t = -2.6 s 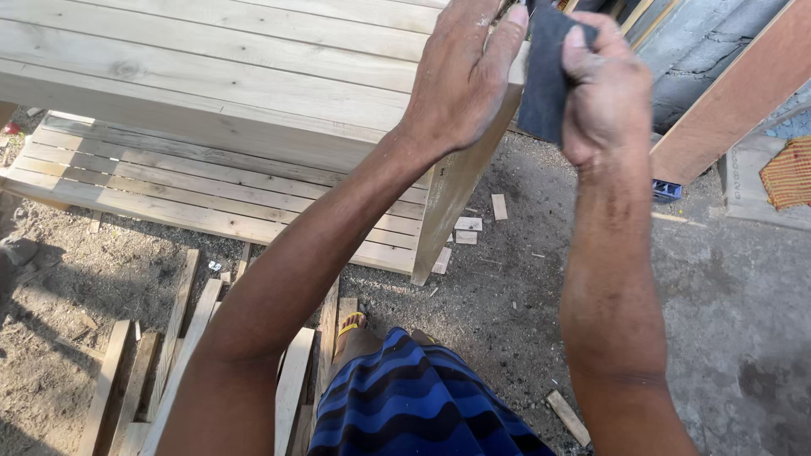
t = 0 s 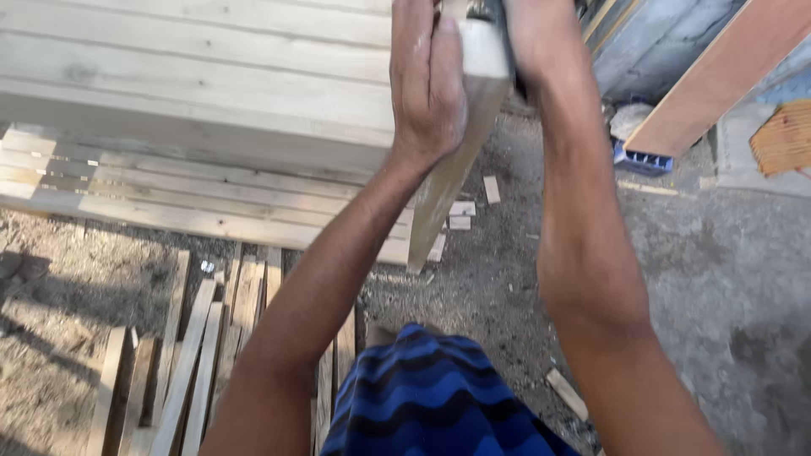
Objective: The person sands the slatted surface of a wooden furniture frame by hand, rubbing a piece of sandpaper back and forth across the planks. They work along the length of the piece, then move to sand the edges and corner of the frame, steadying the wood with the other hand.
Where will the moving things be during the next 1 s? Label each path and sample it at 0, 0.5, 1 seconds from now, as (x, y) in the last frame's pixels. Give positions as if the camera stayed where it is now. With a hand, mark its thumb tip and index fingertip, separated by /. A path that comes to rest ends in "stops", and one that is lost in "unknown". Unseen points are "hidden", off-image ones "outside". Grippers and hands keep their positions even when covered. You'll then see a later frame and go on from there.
dark gray sandpaper piece: (506, 44) (501, 62) (427, 39)
left hand: (442, 21)/outside (459, 31)/outside (438, 78)/(453, 62)
right hand: outside outside (430, 13)/(456, 4)

